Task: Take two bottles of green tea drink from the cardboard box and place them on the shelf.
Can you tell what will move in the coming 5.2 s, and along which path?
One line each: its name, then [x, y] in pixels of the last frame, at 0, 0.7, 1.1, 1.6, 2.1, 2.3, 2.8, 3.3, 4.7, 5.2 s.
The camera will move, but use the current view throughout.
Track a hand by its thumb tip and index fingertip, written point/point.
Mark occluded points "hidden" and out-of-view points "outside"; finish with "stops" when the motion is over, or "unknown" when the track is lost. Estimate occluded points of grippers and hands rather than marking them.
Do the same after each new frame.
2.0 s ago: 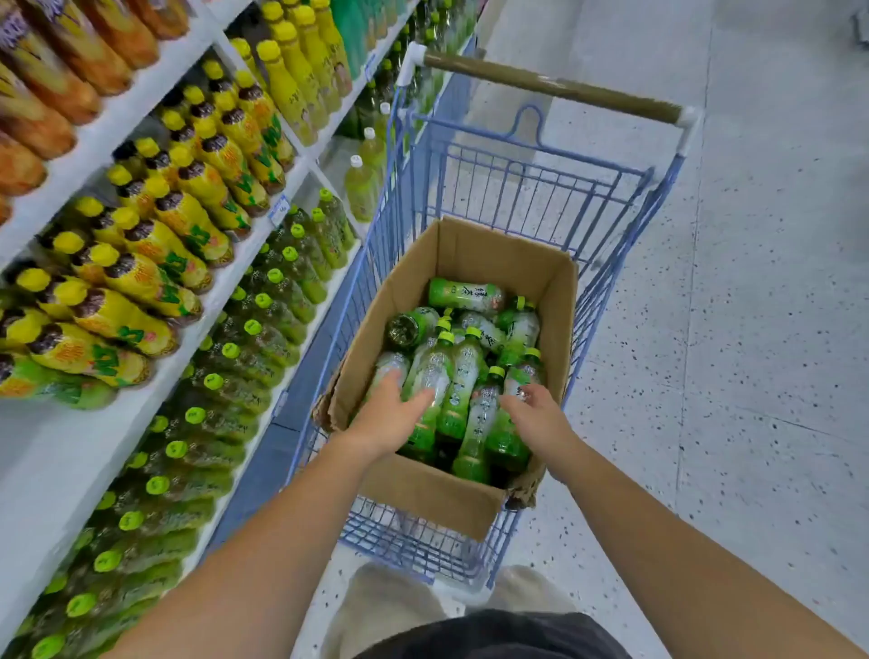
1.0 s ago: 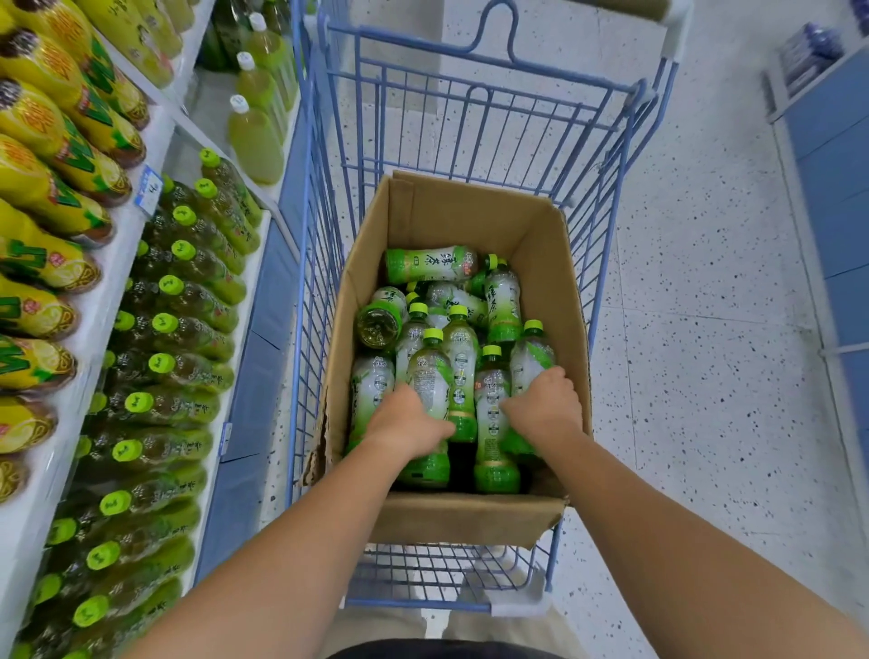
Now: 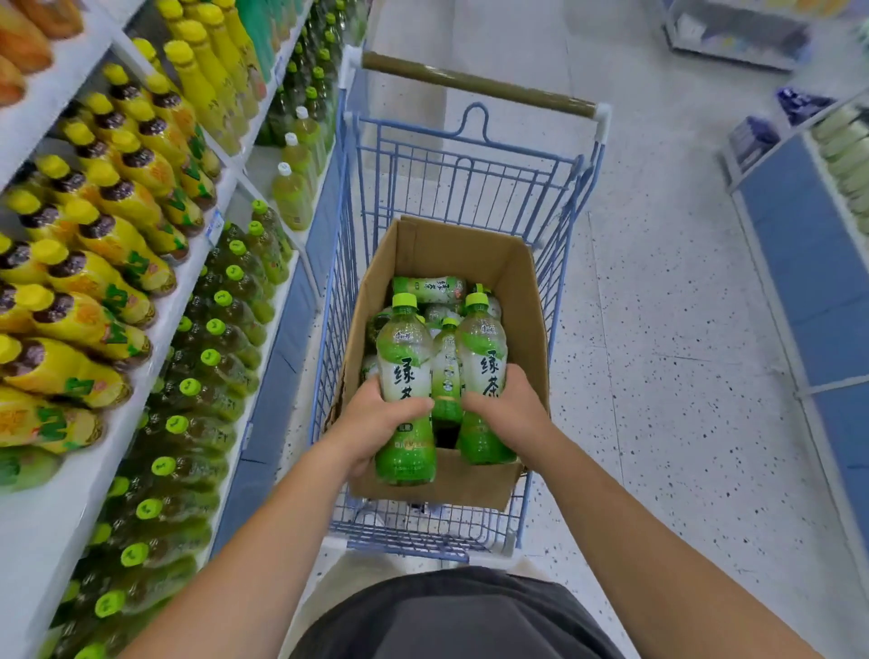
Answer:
green tea bottle: [405, 391] [249, 657] outside outside outside outside outside outside outside outside
green tea bottle: [482, 380] [348, 528] outside outside outside outside outside outside outside outside
left hand: [432, 409]/[423, 382] [295, 637]/[241, 623] outside outside outside outside outside outside outside outside
right hand: [457, 398]/[482, 379] [332, 556]/[337, 490] outside outside outside outside outside outside outside outside

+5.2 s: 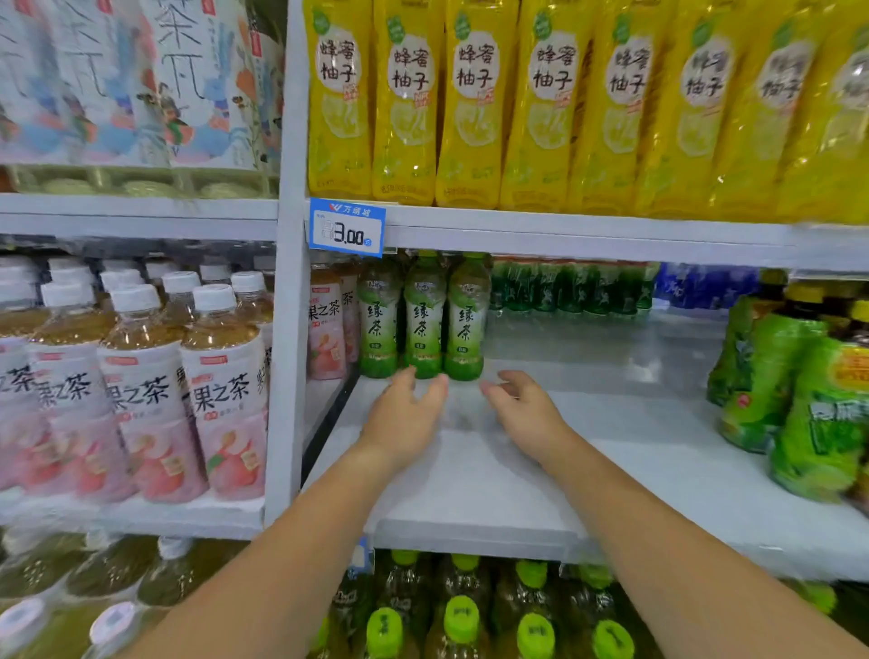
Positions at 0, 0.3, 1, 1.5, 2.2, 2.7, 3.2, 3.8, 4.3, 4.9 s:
left hand: [442, 374]/[416, 365] [455, 399]/[434, 387] [624, 443]/[566, 480] unknown
right hand: [483, 380]/[496, 371] [521, 398]/[521, 392] outside unknown

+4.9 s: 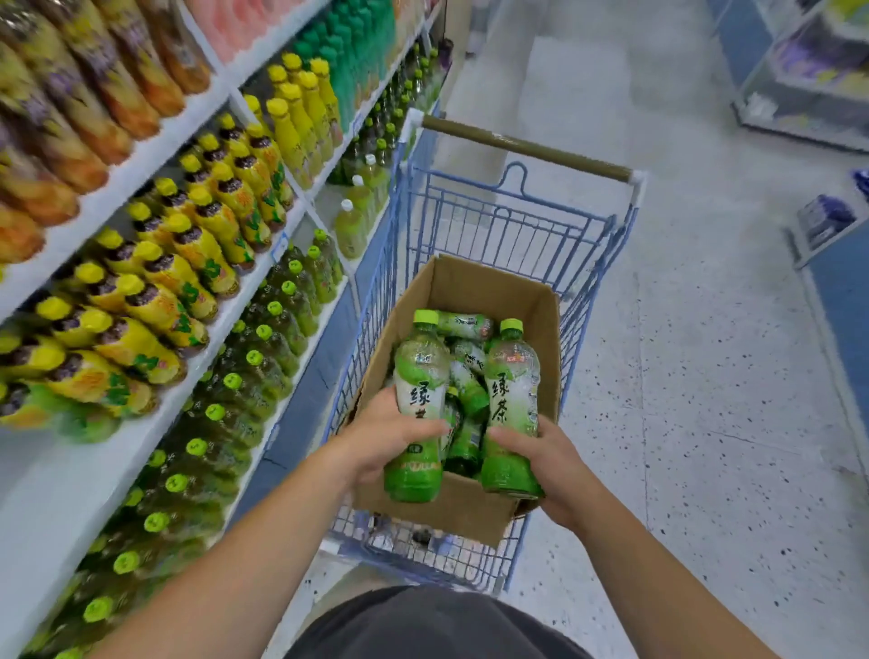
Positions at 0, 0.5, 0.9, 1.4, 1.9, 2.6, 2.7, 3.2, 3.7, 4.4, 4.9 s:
green tea bottle: [420, 405] [233, 605] outside outside outside outside outside outside outside outside outside
green tea bottle: [511, 410] [390, 519] outside outside outside outside outside outside outside outside outside
left hand: [444, 434]/[440, 405] [293, 577]/[267, 556] outside outside outside outside outside outside outside outside outside
right hand: [483, 436]/[495, 418] [391, 562]/[376, 503] outside outside outside outside outside outside outside outside outside

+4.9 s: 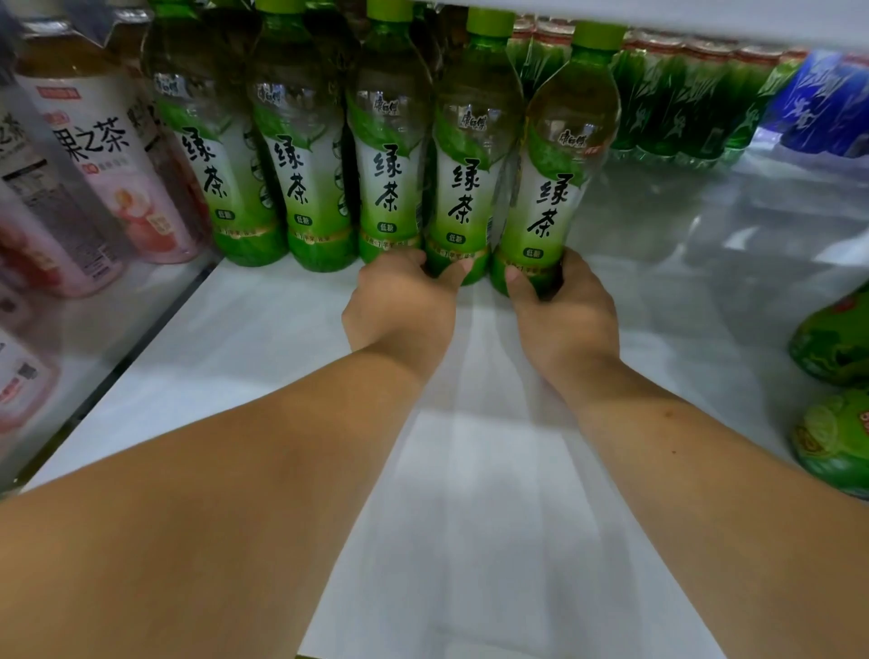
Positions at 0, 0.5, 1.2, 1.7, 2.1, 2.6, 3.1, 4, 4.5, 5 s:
green tea bottle: [470, 160] [459, 220] stops
green tea bottle: [557, 173] [550, 227] stops
left hand: [467, 253]/[439, 275] [456, 286]/[419, 261] unknown
right hand: [512, 267]/[529, 255] [531, 286]/[567, 277] outside unknown

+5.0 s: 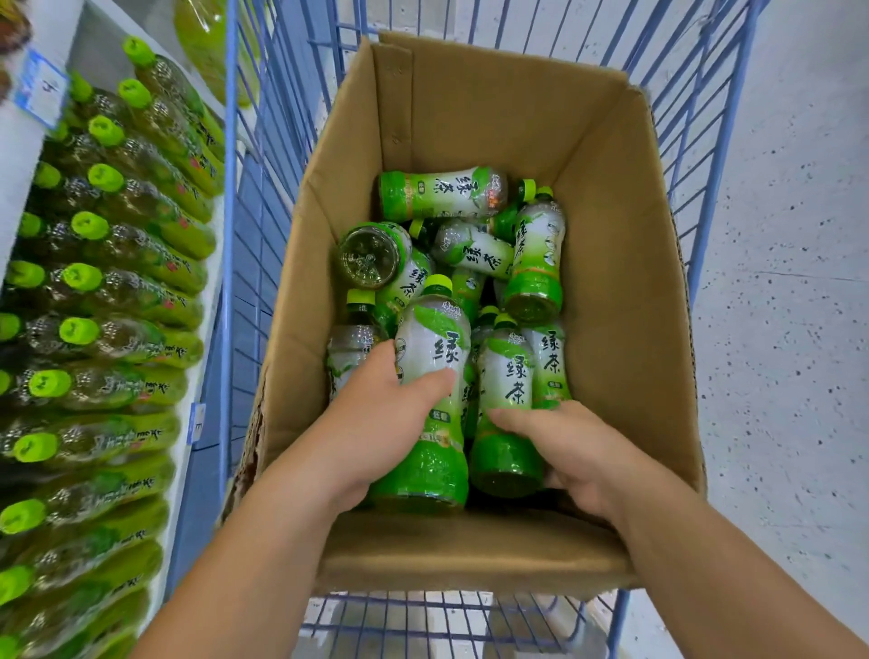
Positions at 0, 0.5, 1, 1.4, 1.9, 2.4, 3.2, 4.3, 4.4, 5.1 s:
green tea bottle: [429, 394] [416, 401] [303, 445] outside outside outside outside outside outside outside
green tea bottle: [506, 405] [509, 405] [499, 433] outside outside outside outside outside outside outside
left hand: [450, 373]/[450, 353] [469, 406]/[441, 357] [378, 453]/[321, 356] outside outside outside outside outside outside outside
right hand: [488, 412]/[504, 413] [485, 440]/[476, 415] [464, 424]/[460, 370] outside/[122, 546] outside outside outside outside outside outside

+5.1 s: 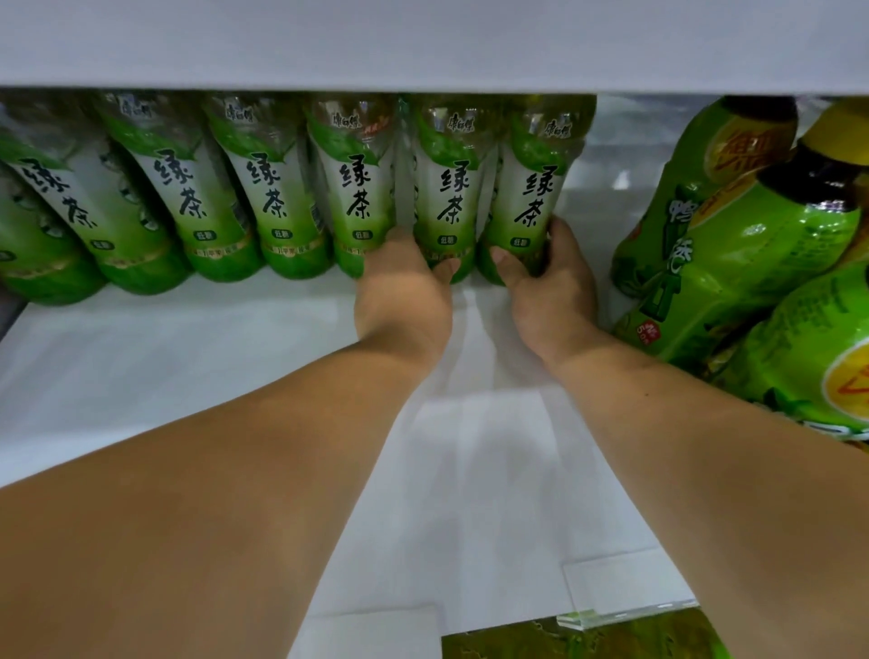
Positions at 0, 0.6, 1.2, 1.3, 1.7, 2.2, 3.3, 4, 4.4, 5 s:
green tea bottle: [451, 187] [446, 191] [398, 216] [398, 216] [398, 216] [398, 216] hidden hidden hidden hidden
green tea bottle: [535, 190] [527, 192] [501, 221] [501, 221] [501, 221] [501, 221] hidden hidden hidden hidden
left hand: [456, 254]/[421, 255] [442, 260]/[413, 256] [400, 342]/[365, 313] [382, 389]/[355, 357] outside unknown
right hand: [495, 247]/[520, 217] [492, 244]/[512, 233] [512, 344]/[521, 317] [519, 396]/[528, 359] outside unknown

